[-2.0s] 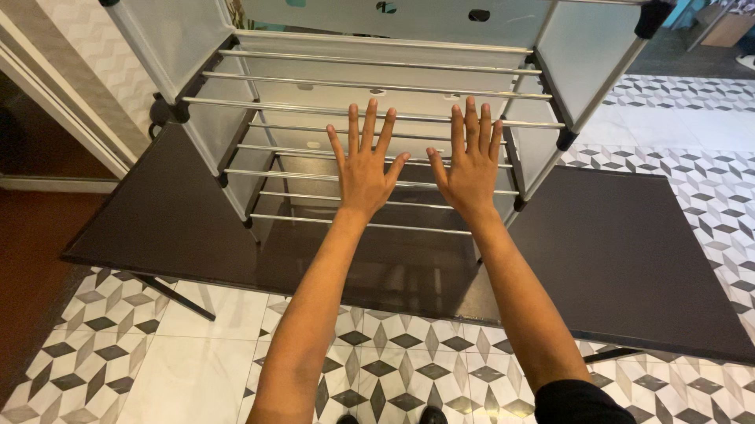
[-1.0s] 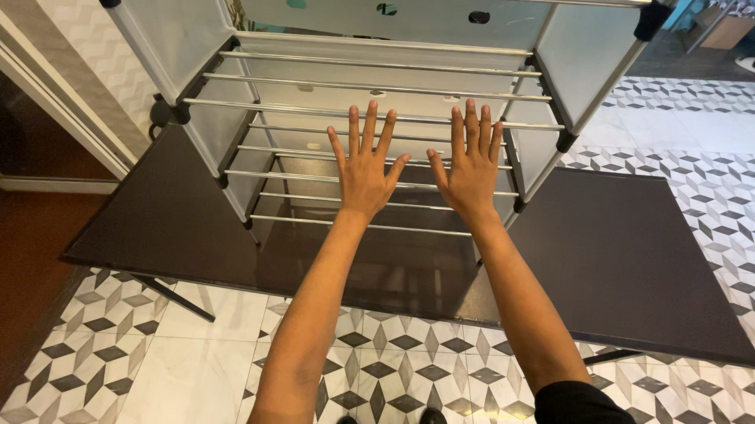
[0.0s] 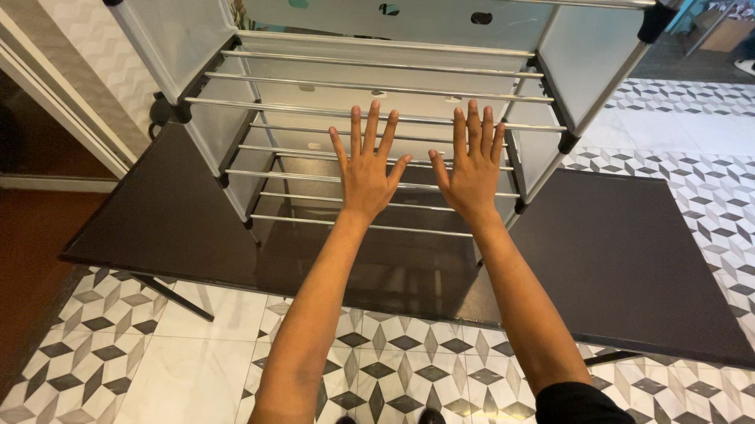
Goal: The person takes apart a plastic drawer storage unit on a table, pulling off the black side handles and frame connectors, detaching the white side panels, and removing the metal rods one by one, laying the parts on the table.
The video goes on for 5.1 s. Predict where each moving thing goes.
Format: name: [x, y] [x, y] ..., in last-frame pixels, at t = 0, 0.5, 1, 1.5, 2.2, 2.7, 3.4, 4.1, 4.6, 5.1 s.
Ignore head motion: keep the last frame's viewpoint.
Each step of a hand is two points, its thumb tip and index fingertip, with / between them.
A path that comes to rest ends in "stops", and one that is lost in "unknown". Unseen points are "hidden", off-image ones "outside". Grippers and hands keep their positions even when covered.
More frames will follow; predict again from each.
left hand: [413, 155]/[395, 112] [413, 156]/[395, 111] [420, 158]/[402, 112] [420, 156]/[400, 110] [567, 90]/[551, 56] [573, 33]/[563, 27] [605, 20]/[593, 8] [589, 40]/[584, 28] [568, 56]/[565, 27] [571, 54]/[569, 32]
right hand: [431, 150]/[460, 109] [432, 150]/[461, 108] [438, 150]/[467, 107] [443, 151]/[468, 109] [600, 46]/[618, 19] [581, 42]/[585, 30] [584, 43]/[593, 34] [600, 41]/[596, 40] [590, 33]/[590, 1] [588, 31]/[589, 3]

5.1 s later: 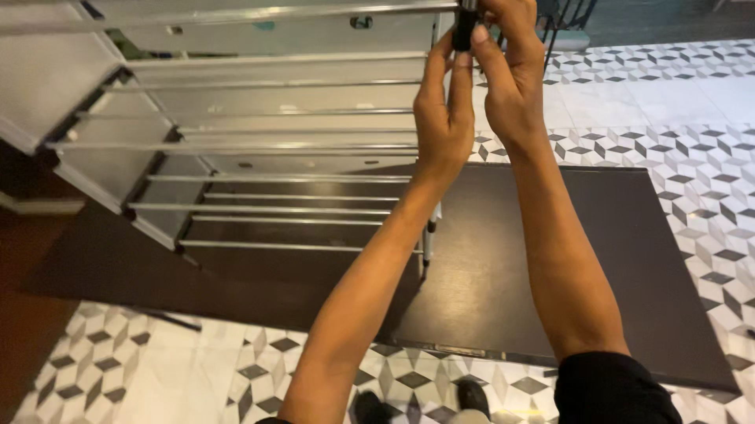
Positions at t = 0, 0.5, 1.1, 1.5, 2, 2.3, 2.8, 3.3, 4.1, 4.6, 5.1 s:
left hand: [463, 60]/[464, 31] [485, 30]/[471, 18] [471, 29]/[455, 18] [478, 27]/[465, 19] [479, 23]/[468, 23] [483, 24]/[470, 17] [486, 25]/[445, 7] outside outside outside outside
right hand: [475, 32]/outside outside outside outside outside outside outside outside outside outside outside

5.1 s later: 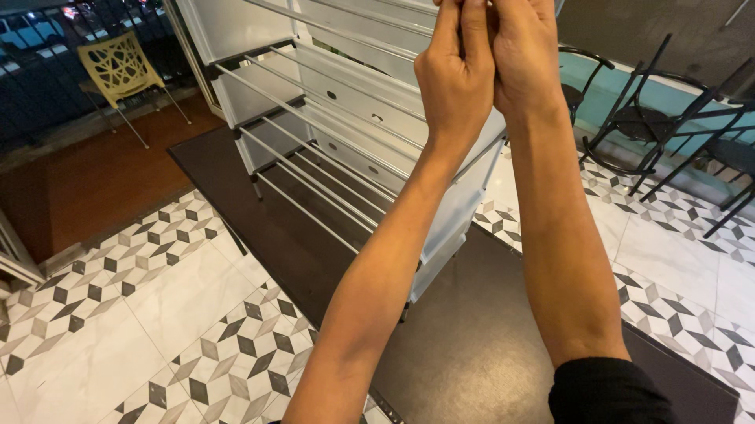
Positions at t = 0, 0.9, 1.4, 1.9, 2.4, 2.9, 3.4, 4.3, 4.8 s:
black curved plastic handle: hidden hidden hidden outside outside outside outside outside [416, 4]
left hand: [477, 4]/outside [492, 38]/[467, 5] [559, 78]/[559, 21] [579, 42]/outside outside outside outside outside outside
right hand: outside [510, 3]/[482, 9] [556, 35]/[544, 20] [563, 20]/outside [552, 20]/outside [563, 19]/outside [551, 23]/outside [545, 30]/outside [550, 35]/outside

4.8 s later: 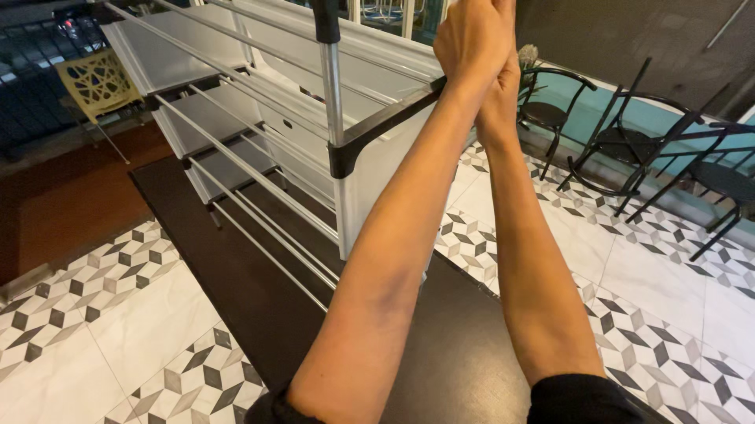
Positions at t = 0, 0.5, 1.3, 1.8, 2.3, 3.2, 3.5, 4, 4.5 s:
black curved plastic handle: [327, 18] [347, 11] hidden hidden hidden hidden hidden [410, 5] [425, 1]
left hand: outside/[489, 16] [530, 61]/[514, 26] [349, 18]/[370, 28] [346, 26]/[358, 64] [347, 39]/[358, 70] [301, 41]/[307, 23] [392, 104]/[395, 55] [501, 18]/outside outside
right hand: [471, 53]/[490, 17] [492, 30]/[487, 14] outside/[387, 42] [386, 18]/[384, 42] unknown

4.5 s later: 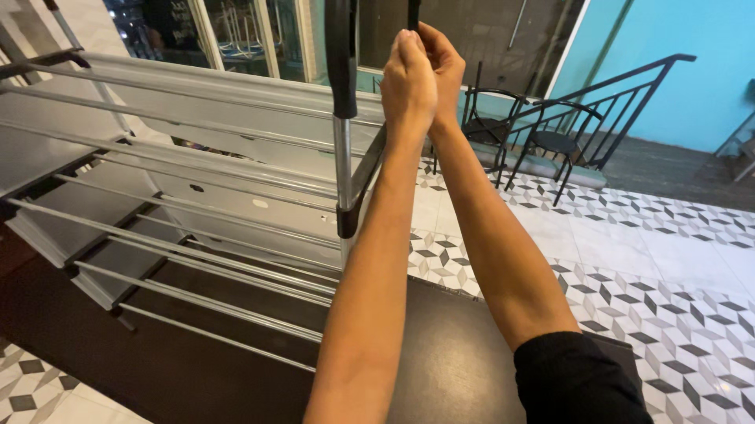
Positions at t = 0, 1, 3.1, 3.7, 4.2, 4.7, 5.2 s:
black curved plastic handle: [342, 47] [332, 45] outside [43, 269] [149, 362] [146, 388] [96, 416]
left hand: [405, 34]/[415, 36] [424, 49]/[401, 19] outside outside/[85, 385] outside outside outside
right hand: [410, 43]/[415, 26] [414, 14]/[411, 8] [241, 101]/[264, 121] [35, 332]/[42, 268] outside/[137, 390] outside/[155, 402] outside

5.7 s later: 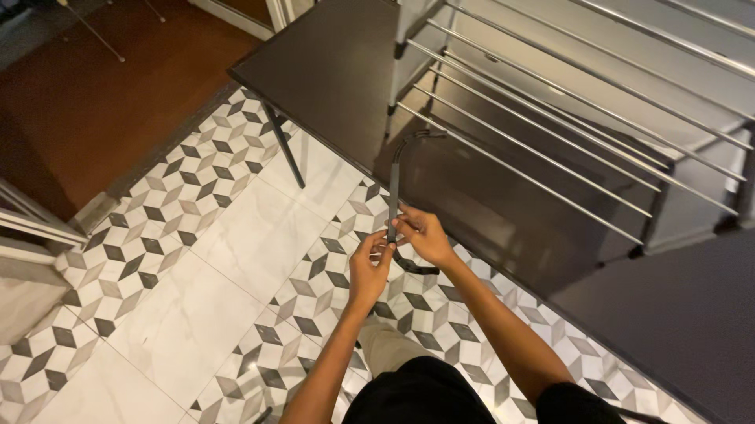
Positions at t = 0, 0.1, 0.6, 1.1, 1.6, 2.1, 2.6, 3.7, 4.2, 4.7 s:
black curved plastic handle: [394, 192] [380, 187] [334, 153] [309, 106] [304, 76] [330, 53] [335, 49] stops
left hand: [393, 246]/[387, 231] [381, 238]/[375, 226] [333, 190]/[327, 175] [298, 137]/[298, 122] [291, 104]/[292, 90] [316, 78]/[317, 67] [319, 71]/[321, 62] [337, 114]/[345, 98] [416, 102]/[417, 72] [447, 122]/[455, 108]
right hand: [396, 223]/[393, 202] [384, 218]/[383, 197] [338, 175]/[342, 165] [310, 128]/[316, 120] [301, 96]/[310, 90] [323, 72]/[333, 69] [326, 69]/[336, 64] [350, 129]/[360, 122] [471, 157]/[486, 173] [504, 173]/[521, 187]

